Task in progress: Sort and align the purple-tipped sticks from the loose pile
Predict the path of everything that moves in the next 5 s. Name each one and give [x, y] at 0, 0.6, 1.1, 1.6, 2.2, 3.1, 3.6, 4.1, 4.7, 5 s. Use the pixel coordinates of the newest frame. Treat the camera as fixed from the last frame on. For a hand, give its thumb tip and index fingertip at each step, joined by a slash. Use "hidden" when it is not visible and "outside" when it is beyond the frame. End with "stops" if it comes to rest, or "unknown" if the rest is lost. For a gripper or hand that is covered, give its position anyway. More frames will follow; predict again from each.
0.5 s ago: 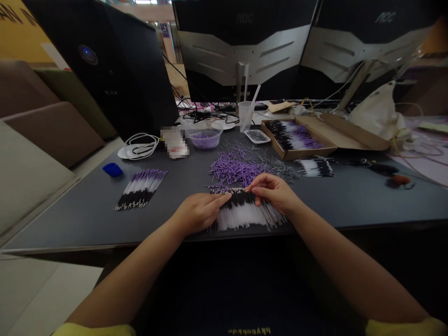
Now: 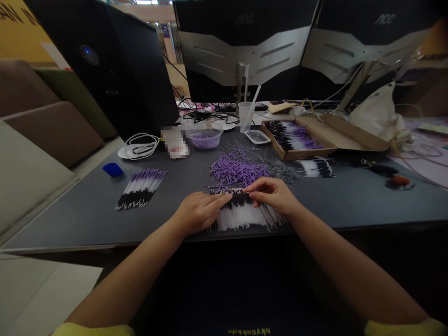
purple-tipped pen refill: [231, 195] [232, 195] [232, 198] [224, 194] [206, 184] [130, 172] hidden hidden hidden hidden
purple-tipped pen refill: hidden hidden hidden hidden hidden hidden hidden hidden [206, 216] [207, 205]
left hand: [218, 207]/[231, 197] [219, 208]/[233, 198] [220, 203]/[223, 202] [219, 197]/[222, 195] [202, 178]/[197, 174] [141, 171]/[141, 166] [130, 174]/[129, 168] [197, 189]/[198, 191] [209, 204]/[205, 205] [206, 202]/[201, 204]
right hand: [249, 196]/[247, 191] [249, 196]/[248, 193] [258, 182]/[257, 182] [257, 183]/[257, 182] [246, 203]/[244, 204] [252, 192]/[252, 196] [254, 191]/[253, 194] [268, 174]/[267, 175] [265, 185]/[263, 184] [267, 182]/[265, 183]

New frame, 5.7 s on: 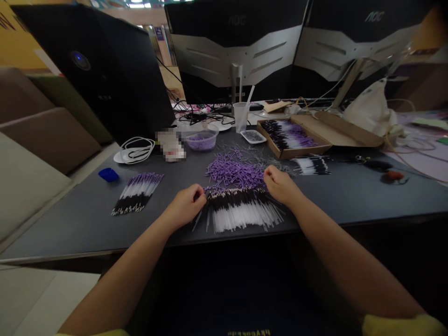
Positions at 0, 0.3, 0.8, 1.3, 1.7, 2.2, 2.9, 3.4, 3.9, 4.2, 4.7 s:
purple-tipped pen refill: [199, 215] [200, 206] [218, 213] [218, 210] [221, 214] [221, 204] [229, 198] stops
left hand: [204, 196]/[203, 200] [207, 192]/[208, 187] [225, 214]/[229, 211] [223, 211]/[226, 206] [228, 214]/[231, 210] [219, 205]/[224, 199] [222, 207]/[225, 203] stops
right hand: [266, 176]/[265, 179] [258, 176]/[261, 182] [240, 206]/[239, 206] [238, 208]/[236, 208] [236, 213]/[229, 210] [243, 200]/[239, 196] [250, 188]/[250, 186] [249, 190]/[248, 187] [248, 190]/[249, 188] [247, 190]/[249, 189] [246, 194]/[244, 194]

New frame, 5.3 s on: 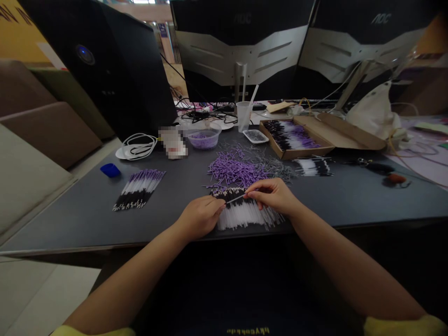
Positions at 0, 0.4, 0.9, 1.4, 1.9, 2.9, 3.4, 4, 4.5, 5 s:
purple-tipped pen refill: [232, 200] [231, 200] [231, 200] [226, 194] [223, 191] [226, 203] [227, 206] stops
left hand: [222, 206]/[224, 206] [222, 204]/[223, 206] [222, 206]/[223, 206] [219, 201]/[223, 197] [217, 197]/[221, 192] [228, 211]/[234, 194] [227, 209]/[231, 206] stops
right hand: [247, 195]/[245, 196] [246, 196]/[244, 196] [246, 195]/[244, 196] [277, 179]/[275, 181] [289, 184]/[288, 186] [248, 192]/[250, 188] [246, 190]/[246, 189] [247, 192]/[245, 190] [244, 197]/[242, 195] [246, 193]/[246, 192]

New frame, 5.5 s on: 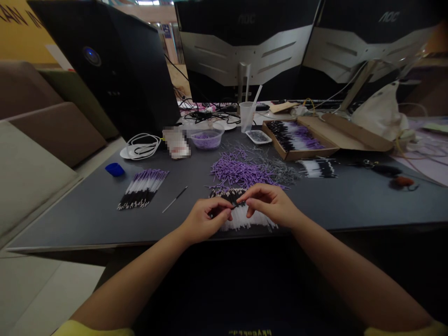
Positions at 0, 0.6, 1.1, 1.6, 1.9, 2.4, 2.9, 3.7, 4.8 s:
purple-tipped pen refill: [230, 208] [233, 202] [204, 187] hidden hidden hidden hidden hidden hidden
purple-tipped pen refill: [175, 200] [175, 200] [175, 200] [175, 200] [175, 200] [175, 200] [186, 194] [210, 188] [234, 194]
left hand: [230, 211]/[234, 209] [230, 208]/[230, 206] [202, 179]/[195, 175] [175, 172]/[178, 166] [165, 181]/[165, 161] [172, 177]/[168, 175] [186, 196]/[185, 198] [208, 190]/[211, 185] [228, 203]/[230, 200]
right hand: [247, 200]/[244, 199] [258, 183]/[258, 185] [247, 199]/[248, 201] [250, 193]/[251, 195] [250, 192]/[251, 195] [267, 178]/[266, 180] [271, 186]/[269, 186] [272, 177]/[266, 177] [261, 181]/[256, 182]

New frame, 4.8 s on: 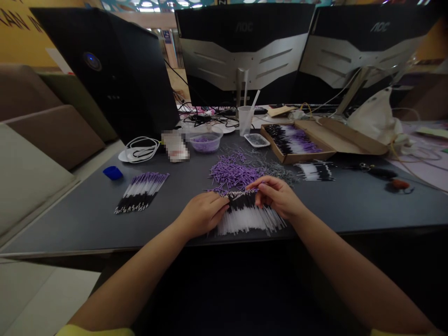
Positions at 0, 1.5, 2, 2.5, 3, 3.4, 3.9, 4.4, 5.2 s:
purple-tipped pen refill: [232, 199] [231, 208] [230, 208] [226, 202] [227, 197] stops
left hand: [226, 207]/[228, 204] [231, 212]/[227, 212] [228, 213]/[227, 216] [223, 207]/[225, 203] [221, 200]/[225, 196] [221, 200]/[226, 197] [221, 205]/[229, 199] stops
right hand: [259, 185]/[254, 185] [246, 202]/[245, 200] [241, 206]/[236, 204] [243, 203]/[237, 200] [286, 188]/[284, 189] [287, 188]/[286, 190] [276, 180]/[271, 177] [254, 191]/[256, 189] [255, 193]/[254, 191]

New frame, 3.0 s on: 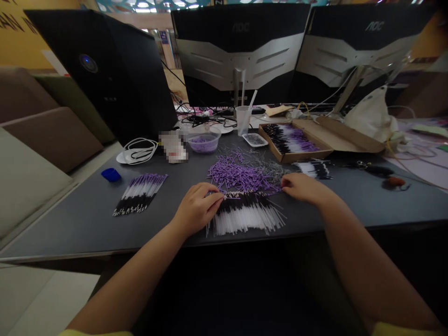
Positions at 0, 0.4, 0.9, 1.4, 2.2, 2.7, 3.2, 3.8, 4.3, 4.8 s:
purple-tipped pen refill: [225, 197] [225, 197] [225, 198] [230, 197] [228, 198] [229, 197] [231, 198] [228, 199] [211, 192] [201, 184]
left hand: [220, 200]/[224, 196] [220, 200]/[225, 197] [219, 205]/[228, 199] [223, 207]/[232, 198] [223, 206]/[229, 199] [224, 206]/[230, 194] [223, 206]/[231, 195] [220, 206]/[228, 200] [217, 195]/[214, 195] [194, 176]/[190, 172]
right hand: [285, 187]/[283, 189] [285, 187]/[284, 190] [274, 180]/[269, 176] [253, 191]/[254, 189] [253, 193]/[253, 191] [253, 191]/[254, 189] [247, 203]/[240, 188] [248, 195]/[248, 194] [248, 194]/[249, 194] [247, 198]/[248, 199]

